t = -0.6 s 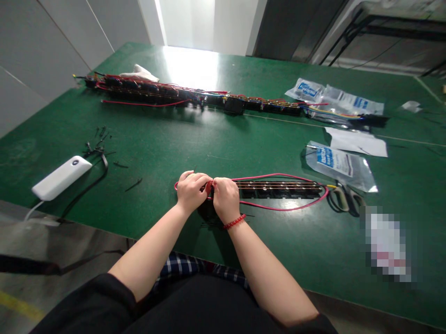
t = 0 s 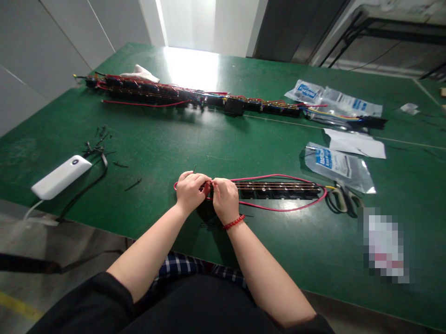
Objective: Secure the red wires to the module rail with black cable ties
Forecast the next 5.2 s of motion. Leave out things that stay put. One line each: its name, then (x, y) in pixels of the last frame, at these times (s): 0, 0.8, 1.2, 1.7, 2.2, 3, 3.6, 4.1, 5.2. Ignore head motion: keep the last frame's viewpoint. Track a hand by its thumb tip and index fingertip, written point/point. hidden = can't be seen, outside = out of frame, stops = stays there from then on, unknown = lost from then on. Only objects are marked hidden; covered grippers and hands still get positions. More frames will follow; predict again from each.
short black module rail with red wires: (252, 189) (253, 190) (254, 190) (254, 190) (254, 190) (250, 191) (246, 190) (246, 190) (238, 184)
black cable tie: (210, 184) (209, 179) (208, 178) (210, 178) (209, 179) (200, 167) stops
left hand: (207, 182)/(210, 182) (207, 173)/(208, 176) (204, 171)/(206, 174) (209, 176)/(209, 176) (207, 174)/(206, 176) (204, 189)/(202, 181) (207, 193)/(208, 180) (206, 192)/(208, 180) (196, 183)/(200, 172)
right hand: (216, 184)/(211, 183) (212, 186)/(208, 180) (212, 186)/(208, 180) (212, 187)/(208, 181) (212, 187)/(208, 181) (209, 188)/(209, 180) (228, 190)/(225, 181) (247, 221)/(246, 215) (219, 215)/(217, 201)

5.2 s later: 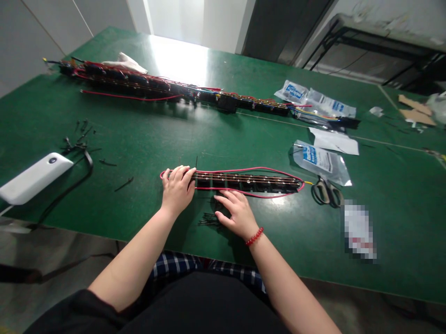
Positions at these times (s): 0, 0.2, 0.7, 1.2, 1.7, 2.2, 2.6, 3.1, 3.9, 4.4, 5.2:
black cable tie: hidden hidden hidden hidden hidden hidden hidden (222, 214) (252, 190) (248, 186) (254, 187)
right hand: (216, 212)/(214, 198) (218, 211)/(217, 201) (215, 229)/(214, 208) (220, 217)/(217, 217) (221, 217)/(218, 217) (225, 218)/(222, 212) (223, 217)/(222, 215) (227, 214)/(224, 214) (254, 186)/(256, 186) (248, 186)/(250, 187) (258, 185)/(257, 184)

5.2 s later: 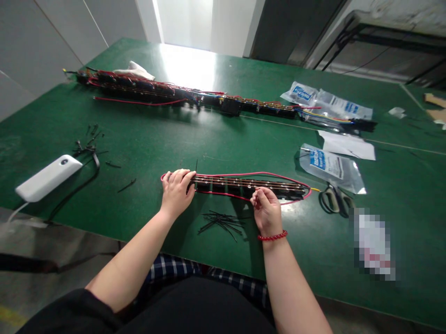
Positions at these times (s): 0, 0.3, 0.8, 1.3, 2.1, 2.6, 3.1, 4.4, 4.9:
black cable tie: (254, 192) (257, 194) (259, 195) (257, 197) (252, 191) (251, 189) (249, 189) (247, 192) (244, 192)
right hand: (258, 190)/(258, 189) (259, 190)/(260, 190) (261, 193)/(262, 192) (260, 195)/(264, 193) (255, 192)/(254, 189) (254, 190)/(253, 186) (252, 191)/(251, 185) (250, 191)/(251, 190) (246, 193)/(249, 191)

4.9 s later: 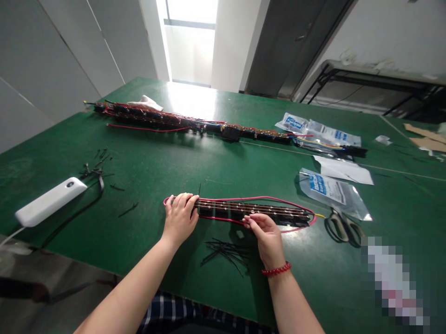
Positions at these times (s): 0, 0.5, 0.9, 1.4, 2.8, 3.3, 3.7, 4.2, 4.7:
black cable tie: (246, 218) (239, 221) (238, 222) (241, 220) (247, 218) (245, 219) (246, 220) (240, 216) (241, 219)
left hand: (194, 208)/(197, 196) (194, 208)/(198, 197) (194, 208)/(198, 196) (195, 208)/(198, 197) (197, 210)/(198, 199) (203, 215)/(197, 204) (205, 218)/(197, 209) (205, 218)/(197, 208) (207, 219)/(206, 208)
right hand: (248, 219)/(250, 216) (241, 222)/(241, 221) (240, 223)/(240, 223) (243, 220)/(242, 219) (249, 217)/(250, 216) (247, 218)/(248, 217) (248, 219)/(248, 219) (243, 213)/(244, 214) (243, 217)/(243, 217)

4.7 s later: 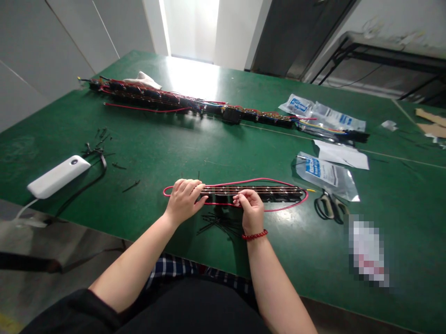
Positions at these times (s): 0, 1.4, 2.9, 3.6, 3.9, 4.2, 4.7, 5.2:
left hand: (206, 196)/(205, 186) (230, 201)/(236, 188) (242, 199)/(254, 187) (224, 200)/(234, 187) (212, 198)/(218, 187) (214, 197)/(218, 186) stops
right hand: (239, 194)/(240, 194) (240, 195)/(241, 196) (246, 192)/(246, 193) (248, 190)/(248, 192) (247, 191)/(247, 192) stops

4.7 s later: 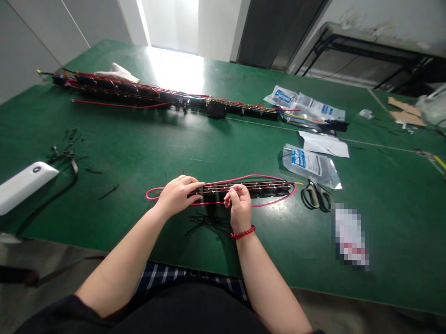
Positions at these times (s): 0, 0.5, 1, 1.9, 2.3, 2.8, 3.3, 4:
black cable tie: (229, 190) (229, 190) (230, 188) (228, 186) (223, 187) (223, 186) (221, 187) (216, 187)
right hand: (231, 188)/(232, 189) (231, 188)/(232, 188) (231, 187)/(232, 188) (230, 184)/(230, 184) (225, 184)/(225, 184) (226, 184)/(226, 184) (222, 186)/(222, 186) (217, 188)/(216, 188)

